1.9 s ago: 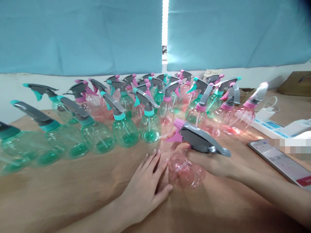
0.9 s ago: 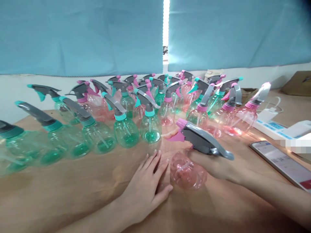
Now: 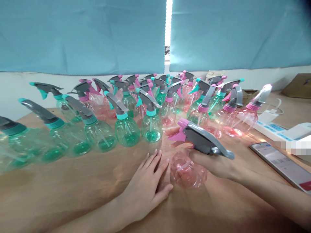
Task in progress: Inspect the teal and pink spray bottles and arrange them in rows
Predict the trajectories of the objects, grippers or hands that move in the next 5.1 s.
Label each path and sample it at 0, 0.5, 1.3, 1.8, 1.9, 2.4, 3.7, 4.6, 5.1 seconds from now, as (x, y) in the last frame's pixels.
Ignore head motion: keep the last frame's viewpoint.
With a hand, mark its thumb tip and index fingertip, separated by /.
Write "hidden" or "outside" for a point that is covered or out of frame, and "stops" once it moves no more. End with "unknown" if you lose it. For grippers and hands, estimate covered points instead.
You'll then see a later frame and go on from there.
right hand: (188, 151)/(194, 154) (187, 151)/(188, 154) (190, 152)/(190, 156) (190, 149)/(206, 152) (190, 150)/(204, 150) (187, 149)/(179, 146) (190, 152)/(182, 153) (192, 149)/(207, 151) (192, 150)/(194, 150)

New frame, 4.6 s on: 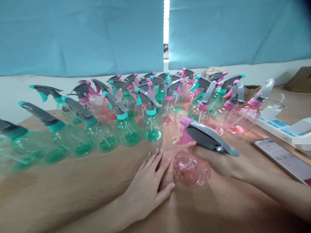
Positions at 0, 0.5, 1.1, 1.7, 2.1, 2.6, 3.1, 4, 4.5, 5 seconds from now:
pink spray bottle with grey trigger head: (194, 158) (194, 157) (195, 156) (195, 157) (194, 157) (195, 157) (195, 156) (195, 155) (180, 131) (175, 120)
right hand: (193, 147)/(208, 150) (194, 149)/(195, 148) (193, 148)/(180, 141) (195, 148)/(184, 145) (195, 149)/(182, 146) (191, 145)/(206, 148) (194, 145)/(197, 147) (197, 175)/(192, 144) (179, 136)/(183, 120) (174, 122)/(178, 109)

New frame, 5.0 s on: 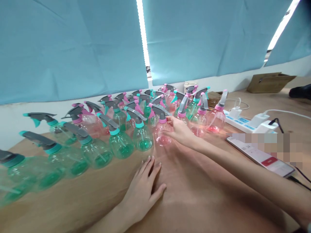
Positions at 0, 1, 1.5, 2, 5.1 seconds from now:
pink spray bottle with grey trigger head: (181, 118) (181, 118) (181, 122) (189, 135) hidden
left hand: (164, 184)/(160, 165) (163, 183)/(160, 164) (162, 180)/(160, 164) (176, 173)/(174, 159) (170, 191)/(169, 168)
right hand: (161, 132)/(163, 120) (186, 122)/(188, 116) (176, 119)/(182, 118) (188, 135)/(185, 127) unknown

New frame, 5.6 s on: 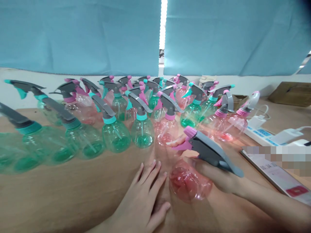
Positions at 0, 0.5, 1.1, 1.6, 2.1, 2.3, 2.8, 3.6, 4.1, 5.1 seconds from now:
right hand: (188, 160)/(176, 146) (187, 158)/(175, 140) (187, 160)/(173, 148) (188, 159)/(174, 145) (192, 161)/(191, 166) unknown

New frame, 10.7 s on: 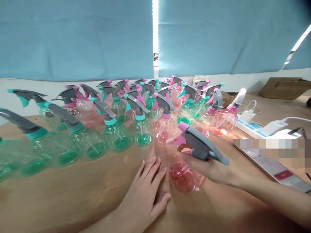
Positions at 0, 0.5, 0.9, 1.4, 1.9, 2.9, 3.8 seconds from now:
pink spray bottle with grey trigger head: (190, 162) (190, 164) (190, 164) (193, 168) (197, 168) (187, 123) (187, 119)
right hand: (181, 154)/(179, 151) (184, 154)/(190, 159) (184, 154)/(179, 152) (180, 161)/(180, 129) (193, 174)/(188, 150) (184, 118)/(187, 116) (217, 118)/(218, 112)

